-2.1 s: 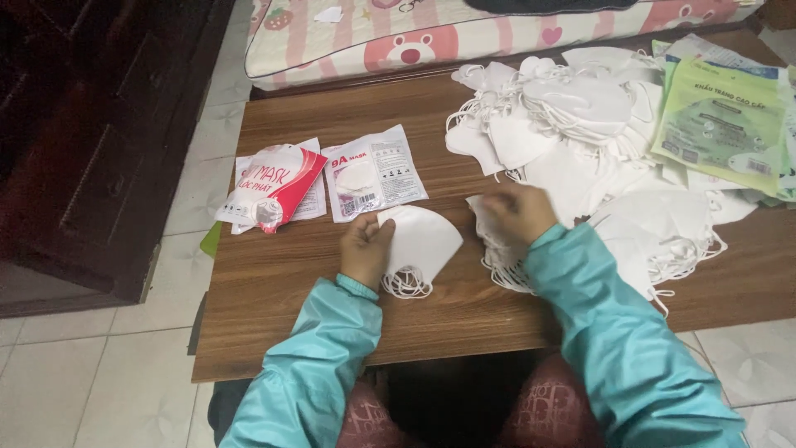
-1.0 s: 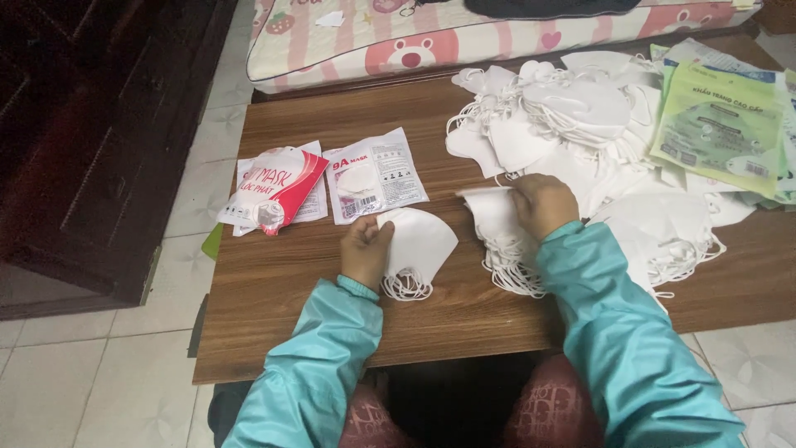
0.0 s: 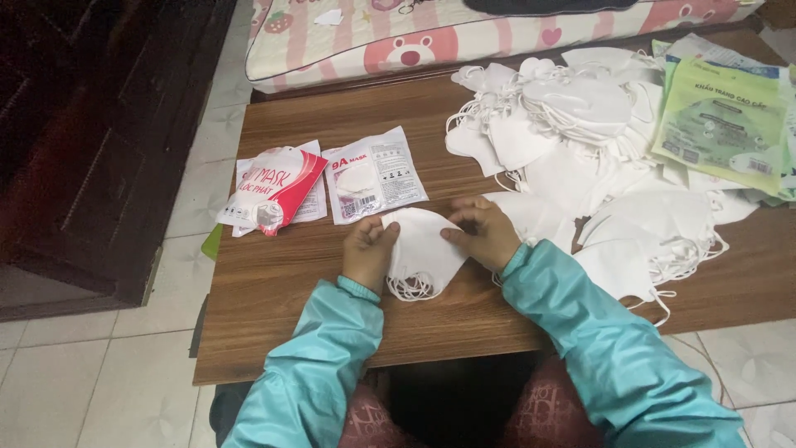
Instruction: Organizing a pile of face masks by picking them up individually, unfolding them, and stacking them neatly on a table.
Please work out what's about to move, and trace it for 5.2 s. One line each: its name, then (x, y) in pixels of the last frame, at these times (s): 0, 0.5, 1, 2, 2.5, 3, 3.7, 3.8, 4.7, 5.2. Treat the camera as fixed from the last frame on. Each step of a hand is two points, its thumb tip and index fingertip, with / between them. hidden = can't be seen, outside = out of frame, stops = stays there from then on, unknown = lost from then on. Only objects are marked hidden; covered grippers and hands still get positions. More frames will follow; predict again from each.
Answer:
white face mask: (520, 214) (520, 214) (520, 214) (468, 208) (426, 237) (445, 239) (484, 243) (478, 242) hidden hidden
white face mask: hidden hidden hidden hidden (523, 212) (523, 212) (523, 212) (523, 212) (441, 244) (438, 244)
left hand: (394, 225)/(391, 220) (409, 234)/(405, 223) (402, 229)/(394, 218) (394, 229)/(389, 218) (397, 224)/(396, 221) (391, 230)/(366, 214) (409, 235)/(411, 224) (406, 234)/(407, 224) (389, 215)/(393, 215) (392, 227)/(388, 228)
right hand: (442, 234)/(448, 221) (454, 226)/(452, 216) (521, 214)/(538, 186) (497, 203)/(507, 194) (453, 229)/(463, 220) (512, 207)/(527, 191) (510, 190)/(512, 179) (507, 193)/(509, 177) (428, 228)/(430, 216) (455, 233)/(449, 212)

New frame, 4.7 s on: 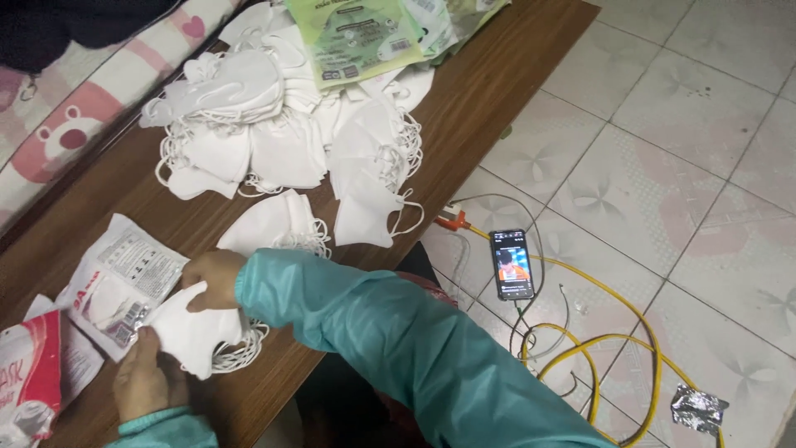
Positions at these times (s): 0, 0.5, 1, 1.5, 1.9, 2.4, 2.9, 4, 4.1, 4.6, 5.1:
white face mask: (265, 224) (265, 224) (265, 224) (265, 224) (265, 224) (249, 247) (228, 308) (220, 310) (220, 310) (215, 314) hidden
white face mask: hidden hidden hidden hidden hidden hidden (71, 348) (71, 348) (71, 348) (52, 370) (50, 416)
left hand: (142, 334)/(156, 324) (159, 339)/(162, 339) (147, 344)/(157, 338) (149, 341)/(161, 339) (156, 340)/(166, 335) (153, 339)/(163, 337) (161, 337)/(171, 334) (156, 339)/(166, 335) (156, 340)/(166, 335) (155, 339)/(164, 335) (165, 335)/(170, 331)
right hand: (197, 308)/(193, 295) (217, 298)/(203, 279) (258, 222)/(256, 212) (279, 230)/(274, 195) (280, 216)/(272, 200) (245, 220)/(242, 210) (226, 277)/(226, 270) (278, 226)/(266, 203) (277, 226)/(264, 204) (247, 231)/(247, 217) (220, 282)/(224, 273)

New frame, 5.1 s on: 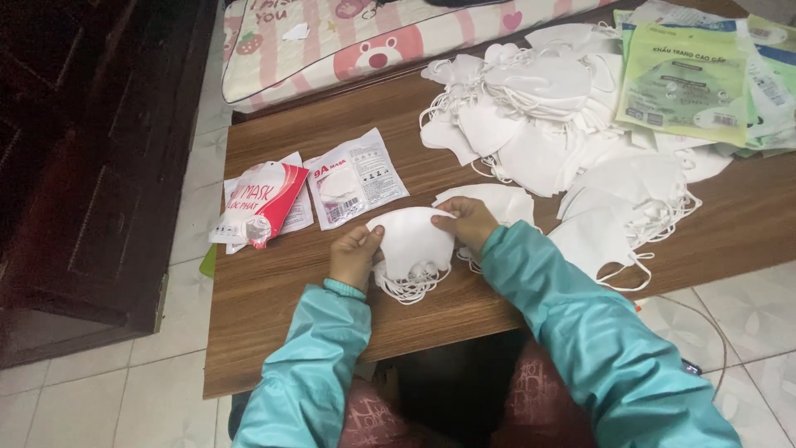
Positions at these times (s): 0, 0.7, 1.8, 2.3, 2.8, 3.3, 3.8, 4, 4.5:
white face mask: (500, 204) (500, 204) (446, 205) (414, 235) (408, 238) (409, 240) (402, 239) (390, 245) hidden
white face mask: hidden hidden hidden (481, 205) (481, 205) (481, 205) (452, 198) (431, 223) (405, 238)
right hand: (432, 219)/(435, 214) (489, 207)/(501, 183) (474, 197)/(475, 189) (445, 222)/(446, 217) (486, 192)/(492, 177) (496, 205)/(502, 180) (493, 180)/(496, 173) (464, 201)/(466, 193) (441, 219)/(441, 216)

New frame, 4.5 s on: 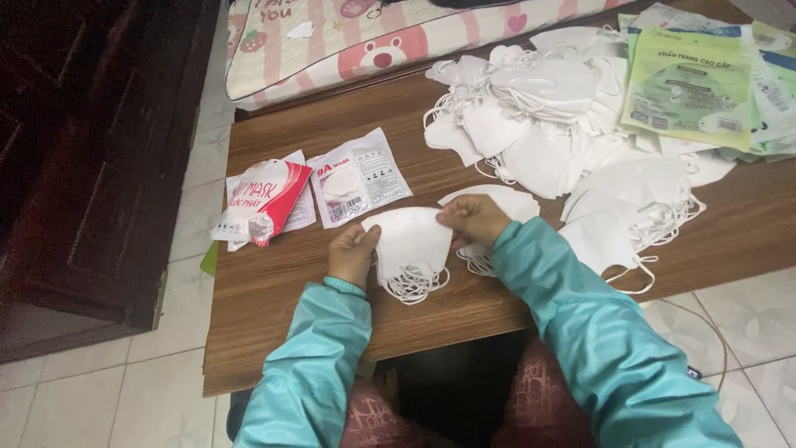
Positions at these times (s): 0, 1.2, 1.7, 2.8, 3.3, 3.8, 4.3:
stack of white face masks: (408, 251) (409, 252) (409, 251) (417, 258) (417, 251) (426, 243) (410, 222)
white face mask: (506, 203) (471, 198) (406, 237) (414, 246) (413, 239) hidden hidden
white face mask: hidden hidden (498, 215) (498, 215) (488, 208) (449, 231) (473, 204)
left hand: (376, 228)/(376, 228) (372, 230)/(373, 231) (371, 227)/(374, 228) (390, 249)/(397, 241) (392, 240)/(400, 234) (405, 221)/(405, 220) (371, 196)/(369, 193)
right hand: (442, 219)/(442, 216) (496, 191)/(495, 188) (432, 234)/(432, 227) (489, 208)/(506, 182) (487, 178)/(490, 167) (446, 198)/(448, 190) (468, 162)/(471, 157)

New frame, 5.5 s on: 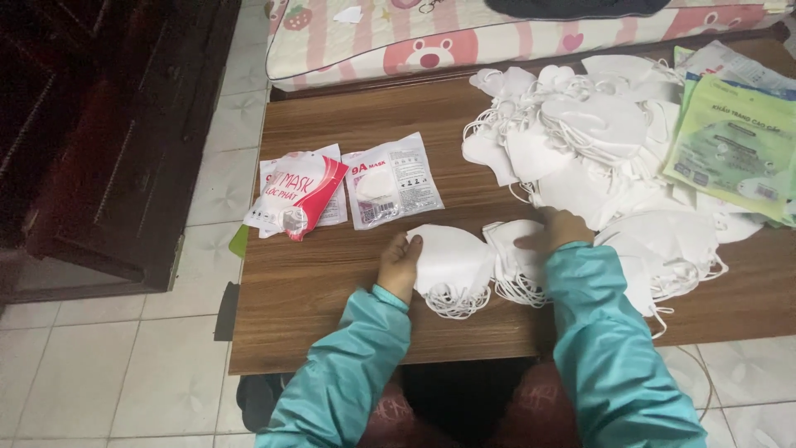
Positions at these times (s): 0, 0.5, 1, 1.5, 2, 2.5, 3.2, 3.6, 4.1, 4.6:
white face mask: (514, 246) (514, 246) (533, 243) (458, 261) (456, 258) (456, 258) hidden hidden hidden hidden
white face mask: hidden hidden hidden (534, 240) (534, 240) (535, 242) (471, 258) (466, 256) (466, 259) (461, 263)
white face mask: hidden hidden hidden hidden hidden hidden (534, 243) (534, 243) (534, 243) (510, 237)
right hand: (517, 243)/(541, 212) (519, 244)/(524, 219) (541, 220)/(540, 208) (462, 244)/(464, 234) (513, 233)/(515, 211) (541, 225)/(537, 209) (467, 242)/(464, 234) (509, 225)/(509, 208) (532, 241)/(535, 222) (508, 223)/(510, 208)

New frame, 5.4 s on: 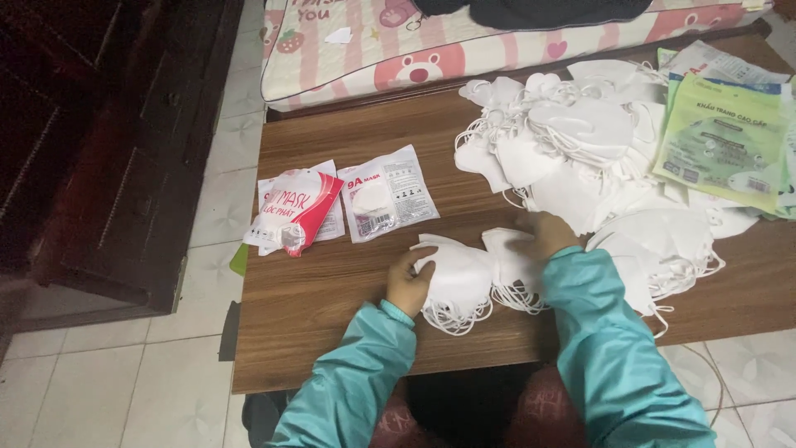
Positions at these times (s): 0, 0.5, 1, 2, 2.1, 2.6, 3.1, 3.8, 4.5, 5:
white face mask: (511, 254) (511, 254) (513, 230) (457, 278) (457, 280) (454, 274) hidden hidden hidden hidden
white face mask: hidden hidden hidden (510, 254) (510, 254) (523, 247) (484, 261) (481, 245) (460, 272) (454, 271)
left hand: (431, 265)/(435, 250) (431, 265)/(435, 251) (432, 262)/(433, 252) (433, 259)/(429, 254) (434, 261)/(429, 256) (429, 255)/(428, 253) (426, 249)/(428, 246) (416, 248)/(430, 247) (428, 252)/(433, 249) (426, 256)/(411, 230)
right hand: (512, 245)/(518, 223) (528, 248)/(529, 232) (533, 212)/(534, 202) (520, 256)/(521, 234) (520, 256)/(522, 235) (532, 236)/(535, 221) (496, 248)/(494, 243) (481, 238)/(484, 233) (473, 255)/(476, 235) (527, 248)/(531, 226)

